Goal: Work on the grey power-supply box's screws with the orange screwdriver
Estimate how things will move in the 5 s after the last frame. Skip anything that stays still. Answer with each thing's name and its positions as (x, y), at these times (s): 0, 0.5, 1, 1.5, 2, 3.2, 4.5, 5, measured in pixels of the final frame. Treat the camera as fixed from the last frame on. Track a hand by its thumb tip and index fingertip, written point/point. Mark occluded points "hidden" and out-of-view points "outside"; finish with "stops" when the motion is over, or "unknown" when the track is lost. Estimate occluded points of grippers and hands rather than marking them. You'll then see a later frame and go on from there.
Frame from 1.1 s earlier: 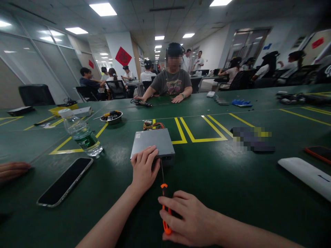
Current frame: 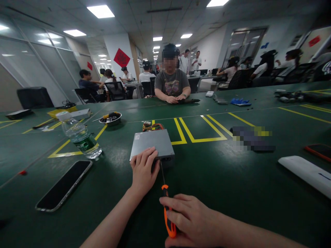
orange and black screwdriver: (167, 203) (165, 203) (166, 204) (168, 203) (175, 206) (185, 200) (182, 202) (183, 199)
right hand: outside/(166, 219) (167, 246)/(161, 218) (169, 247)/(160, 217) outside/(162, 216) outside/(168, 220) (186, 236)/(181, 215) (181, 247)/(180, 216) (185, 232)/(179, 217)

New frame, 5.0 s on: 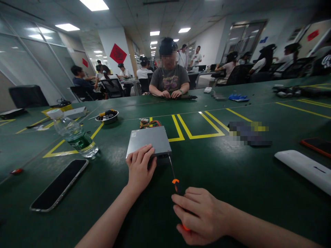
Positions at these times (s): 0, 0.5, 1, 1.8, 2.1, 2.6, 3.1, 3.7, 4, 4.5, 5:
orange and black screwdriver: (179, 195) (178, 196) (177, 195) (178, 197) (178, 195) (182, 191) (187, 190) (175, 190) (169, 196) (167, 198) (164, 198)
right hand: (181, 228)/(176, 213) (179, 230)/(174, 215) (178, 241)/(172, 214) (179, 238)/(182, 219) (180, 232)/(179, 219) (184, 220)/(178, 208) (186, 205)/(189, 211) (176, 205)/(177, 208) (167, 226)/(166, 213) (167, 242)/(166, 214) (164, 243)/(164, 216)

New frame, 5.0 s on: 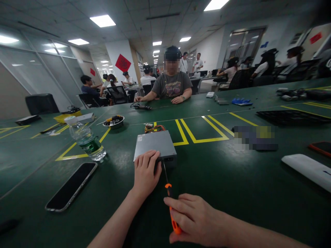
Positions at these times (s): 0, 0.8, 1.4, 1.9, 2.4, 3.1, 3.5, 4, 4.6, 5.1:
orange and black screwdriver: (171, 200) (168, 202) (171, 200) (174, 196) (172, 201) (172, 201) (173, 201) (171, 202) (171, 201) (198, 167)
right hand: (172, 243)/(171, 218) (171, 241)/(167, 221) (179, 224)/(171, 221) (170, 204)/(172, 197) (171, 194)/(169, 197) (168, 191)/(169, 198) (169, 189)/(169, 193) (168, 190)/(167, 193) (170, 190)/(165, 195) (193, 158)/(190, 160)

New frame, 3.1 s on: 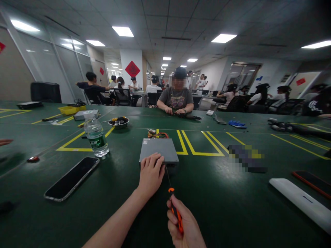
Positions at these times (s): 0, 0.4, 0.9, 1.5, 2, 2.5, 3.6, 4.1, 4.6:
orange and black screwdriver: (174, 203) (175, 203) (173, 204) (173, 203) (199, 176) (191, 171) (192, 174) (194, 172) (206, 218)
grey power-supply box: (159, 152) (159, 152) (159, 152) (159, 152) (160, 153) (160, 155) (162, 158) (162, 158) (159, 160)
left hand: (162, 166)/(165, 159) (163, 166)/(165, 159) (163, 166)/(164, 159) (163, 166)/(165, 159) (163, 165)/(165, 159) (138, 155)/(145, 155) (145, 161)/(146, 157) (163, 172)/(168, 160) (160, 174)/(165, 163)
right hand: (172, 193)/(170, 201) (173, 191)/(171, 196) (171, 193)/(169, 196) (173, 193)/(169, 196) (195, 167)/(192, 169) (187, 164)/(184, 163) (188, 167)/(186, 167) (192, 179)/(194, 164) (201, 227)/(201, 212)

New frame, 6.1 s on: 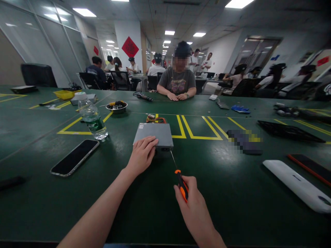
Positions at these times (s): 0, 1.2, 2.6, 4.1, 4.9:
orange and black screwdriver: (181, 182) (175, 184) (165, 185) (163, 184) (162, 184)
right hand: (177, 185)/(179, 182) (176, 174)/(171, 178) (166, 175)/(159, 177) (164, 177)/(158, 178) (162, 176)/(157, 176)

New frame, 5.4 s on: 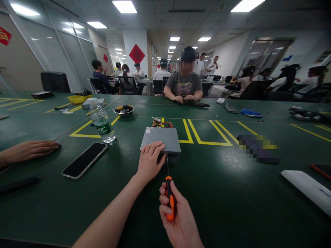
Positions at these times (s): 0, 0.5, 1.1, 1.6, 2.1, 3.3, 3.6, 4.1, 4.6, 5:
orange and black screwdriver: (170, 192) (170, 191) (170, 191) (171, 191) (172, 191) (184, 192) stops
right hand: (171, 182)/(164, 183) (172, 183)/(166, 183) (172, 182)/(166, 182) (172, 183)/(167, 183) (174, 182)/(169, 183) (184, 183)/(180, 186) stops

